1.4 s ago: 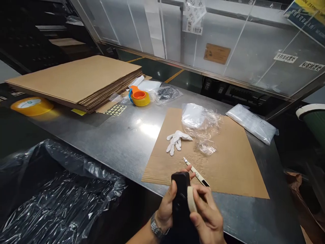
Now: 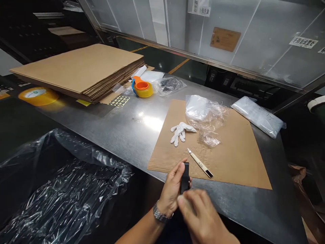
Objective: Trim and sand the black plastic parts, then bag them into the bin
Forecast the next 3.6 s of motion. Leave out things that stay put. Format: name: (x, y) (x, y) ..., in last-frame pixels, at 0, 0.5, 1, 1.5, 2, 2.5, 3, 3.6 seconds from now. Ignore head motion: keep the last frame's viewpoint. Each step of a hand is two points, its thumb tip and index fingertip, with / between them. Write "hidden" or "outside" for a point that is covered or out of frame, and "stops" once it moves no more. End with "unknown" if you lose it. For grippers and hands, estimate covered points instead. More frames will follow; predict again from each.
black rectangular plastic part: (185, 182) (182, 188) (188, 184) (189, 206) (189, 208) (183, 198) (168, 174) (167, 172)
beige wedge-shaped sanding sponge: (197, 185) (201, 194) (225, 165) stops
cream utility knife: (201, 164) (201, 164) (201, 164) (201, 164) (201, 164) (201, 164) (201, 160) (177, 213)
left hand: (186, 163)/(187, 158) (182, 162)/(192, 159) (194, 193)/(187, 164) (188, 181)/(201, 197) (188, 187)/(199, 201) (181, 174)/(195, 199) (160, 158)/(178, 161) (159, 159)/(173, 167)
right hand: (190, 212)/(180, 198) (208, 200)/(204, 191) (207, 178)/(207, 162) (204, 188)/(201, 176) (204, 195)/(207, 189) (206, 166)/(204, 166) (201, 160)/(200, 166) (172, 201)/(171, 222)

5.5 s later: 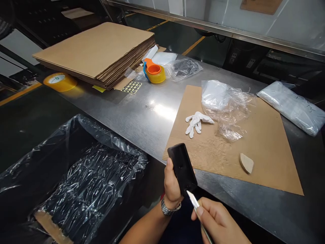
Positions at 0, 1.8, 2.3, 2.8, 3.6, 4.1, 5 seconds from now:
black rectangular plastic part: (182, 169) hidden hidden (180, 168) (174, 171) (180, 169) (186, 170)
cream utility knife: (201, 217) (203, 219) (202, 219) (201, 216) (194, 208) (199, 205) (209, 200)
right hand: (193, 203)/(193, 222) (194, 207)/(195, 224) (192, 208)/(195, 227) (193, 205)/(194, 223) (205, 211)/(197, 202) unknown

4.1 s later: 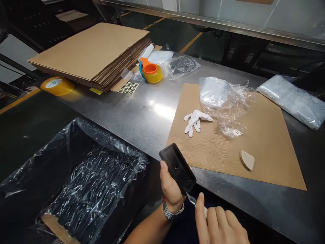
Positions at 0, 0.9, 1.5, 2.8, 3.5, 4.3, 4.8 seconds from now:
black rectangular plastic part: (178, 169) (186, 169) (186, 170) (188, 172) (190, 173) (189, 171) (193, 175)
cream utility knife: (199, 205) (209, 199) (208, 197) (213, 208) (209, 208) (215, 217) (223, 155)
left hand: (162, 161)/(182, 160) (176, 155)/(193, 160) (177, 155)/(194, 161) (181, 155)/(196, 167) (184, 155)/(197, 170) (183, 153)/(197, 166) (188, 156)/(204, 167)

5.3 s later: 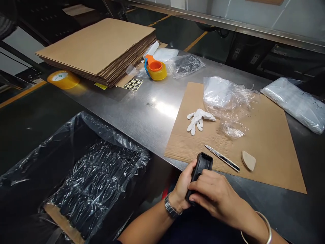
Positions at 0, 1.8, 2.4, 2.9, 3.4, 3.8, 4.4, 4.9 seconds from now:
black rectangular plastic part: (199, 177) (193, 173) (192, 173) (192, 172) (194, 175) (196, 177) (200, 181) (201, 185)
left hand: (197, 160)/(201, 169) (184, 156)/(200, 168) (181, 156)/(197, 167) (181, 156)/(196, 167) (186, 159)/(193, 175) (188, 160)/(194, 174) (198, 162)/(199, 178) (200, 165)/(208, 175)
right hand: (190, 196)/(187, 193) (192, 213)/(184, 214) (195, 203)/(189, 200) (201, 205)/(194, 205) (197, 200)/(197, 209) (201, 195)/(200, 202) (193, 204)/(191, 193) (199, 191)/(192, 194)

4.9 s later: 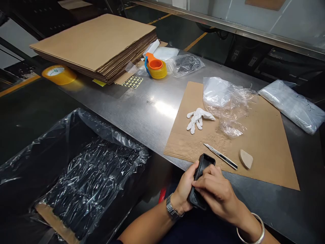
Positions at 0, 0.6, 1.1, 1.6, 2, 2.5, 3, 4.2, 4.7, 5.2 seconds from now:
black rectangular plastic part: (202, 181) (201, 181) (202, 184) (203, 188) (204, 190) (203, 192) (200, 184) (213, 175) stops
left hand: (200, 162)/(208, 171) (200, 162)/(204, 173) (200, 163)/(210, 172) (200, 166)/(214, 182) (200, 167)/(211, 188) (199, 168)/(211, 189) unknown
right hand: (200, 186)/(193, 189) (196, 192)/(193, 191) (204, 175)/(199, 178) (206, 172)/(202, 170) (213, 159)/(206, 161) (214, 162)/(207, 161) (202, 189)/(208, 161) (220, 158)/(215, 151) (222, 161)/(219, 152) (221, 161)/(219, 152)

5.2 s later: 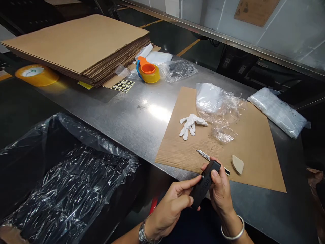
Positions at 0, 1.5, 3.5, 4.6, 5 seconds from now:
black rectangular plastic part: (204, 185) (205, 185) (191, 155) stops
small clear plastic bag: hidden hidden (221, 107) (192, 148) (187, 148)
left hand: (196, 203)/(206, 178) (200, 186)/(205, 177) unknown
right hand: (213, 169)/(211, 159) (211, 171)/(211, 160) (224, 105)/(223, 107) (196, 149)/(201, 153) (189, 150)/(192, 154)

